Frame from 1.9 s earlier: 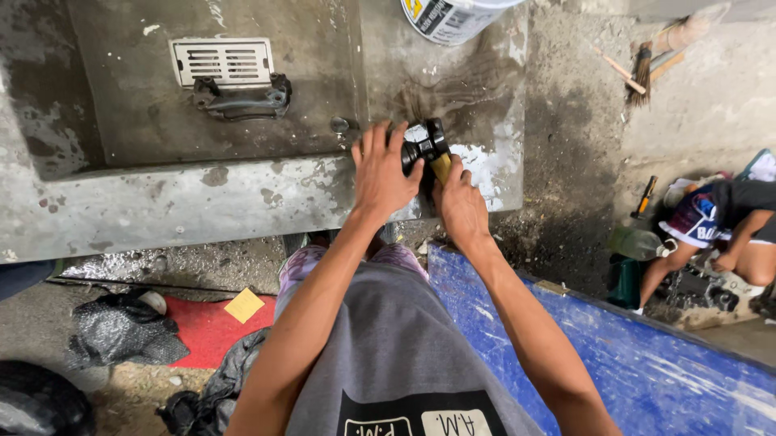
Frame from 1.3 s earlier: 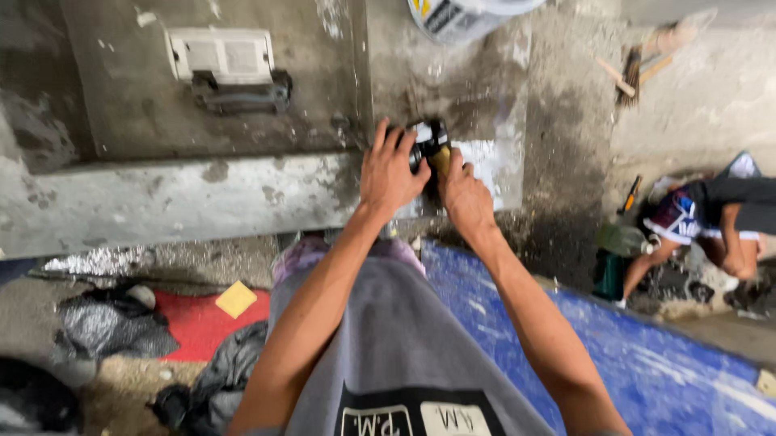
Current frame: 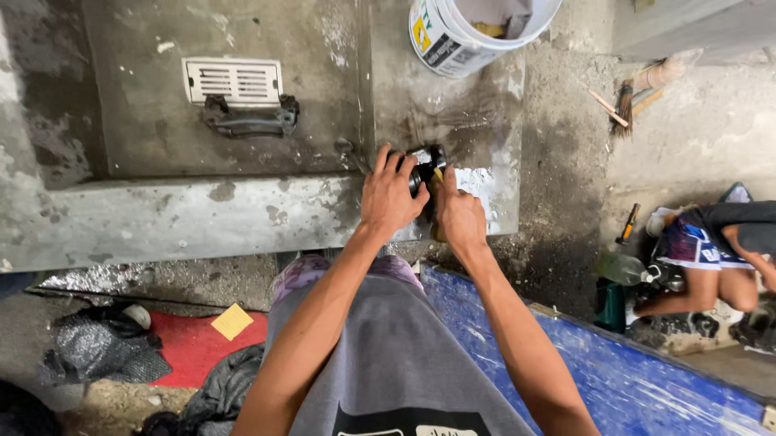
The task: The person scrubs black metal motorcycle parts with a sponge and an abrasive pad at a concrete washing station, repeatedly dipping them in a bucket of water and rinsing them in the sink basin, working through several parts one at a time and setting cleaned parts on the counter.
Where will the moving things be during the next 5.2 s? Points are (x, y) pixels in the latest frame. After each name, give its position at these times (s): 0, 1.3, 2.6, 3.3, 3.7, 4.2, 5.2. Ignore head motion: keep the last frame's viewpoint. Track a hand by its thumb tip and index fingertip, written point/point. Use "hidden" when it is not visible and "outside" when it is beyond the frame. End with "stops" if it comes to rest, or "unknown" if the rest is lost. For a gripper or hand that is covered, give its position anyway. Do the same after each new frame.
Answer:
black metal brake caliper: (418, 168) (423, 164) hidden hidden (421, 172) (402, 164) (405, 164)
black sandpaper sheet with yellow backing: (438, 189) (432, 199) (436, 163) (461, 176) (459, 197) (416, 189) (417, 188)
small reddish-brown sanding block: hidden hidden (477, 153) (483, 160) (488, 166) stops
left hand: (422, 187)/(411, 159) (418, 180)/(408, 157) (429, 143)/(425, 143) (444, 151)/(443, 134) (434, 156)/(438, 137) (402, 174)/(390, 149) (402, 176)/(396, 163)
right hand: (438, 189)/(449, 167) (431, 194)/(441, 174) (499, 142)/(494, 140) (479, 172)/(461, 165) (450, 190)/(446, 181) (425, 211)/(416, 173) (427, 217)/(420, 175)

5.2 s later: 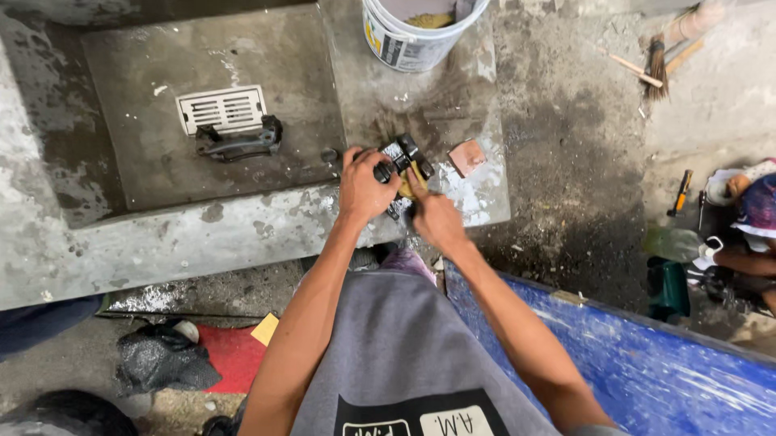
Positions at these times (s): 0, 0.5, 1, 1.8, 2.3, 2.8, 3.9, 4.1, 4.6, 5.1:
black metal brake caliper: (395, 163) (395, 167) (395, 166) (395, 170) (393, 169) (384, 177) (388, 182) stops
black sandpaper sheet with yellow backing: (412, 185) (412, 195) (408, 200) (433, 193) (461, 179) (460, 185) (427, 161) (390, 156) (415, 156) (420, 143)
small reddish-brown sanding block: (467, 157) (467, 157) (467, 157) (467, 157) (467, 157) (467, 157) (457, 154) (456, 154) (463, 135) hidden
left hand: (394, 176)/(387, 163) (391, 172)/(385, 162) (387, 169)/(384, 163) (385, 160)/(383, 159) (398, 191)/(369, 148) (380, 192)/(364, 165) (426, 167)/(417, 143) (403, 158)/(395, 146) (413, 157)/(405, 141) (410, 145)/(379, 130)
right hand: (425, 213)/(414, 173) (411, 209)/(403, 195) (413, 214)/(399, 187) (442, 218)/(427, 196) (462, 178)/(465, 173) (464, 182)/(466, 179) (452, 138)/(436, 143) (446, 154)/(470, 129) (457, 142)/(457, 130) (450, 153)/(452, 134)

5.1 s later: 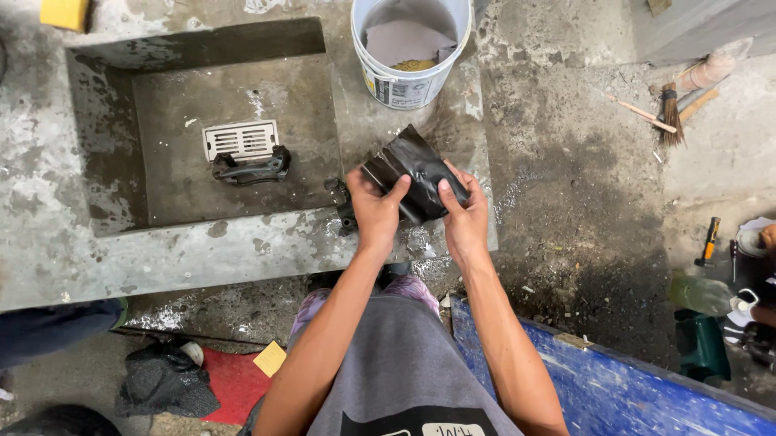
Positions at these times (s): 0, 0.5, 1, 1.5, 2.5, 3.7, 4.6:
black sandpaper sheet with yellow backing: (415, 174) (423, 182) (426, 187) (432, 196) (470, 231) (459, 202) (463, 201)
left hand: (405, 175)/(378, 161) (434, 196)/(423, 164) (435, 203)/(416, 170) (431, 206)/(423, 174) (466, 237)/(458, 209) (454, 224)/(421, 179) (466, 211)/(462, 183)
right hand: (442, 184)/(446, 167) (451, 187)/(445, 174) (451, 194)/(451, 181) (459, 199)/(447, 178) (491, 226)/(482, 222) (506, 204)/(497, 188) (484, 197)/(487, 185)

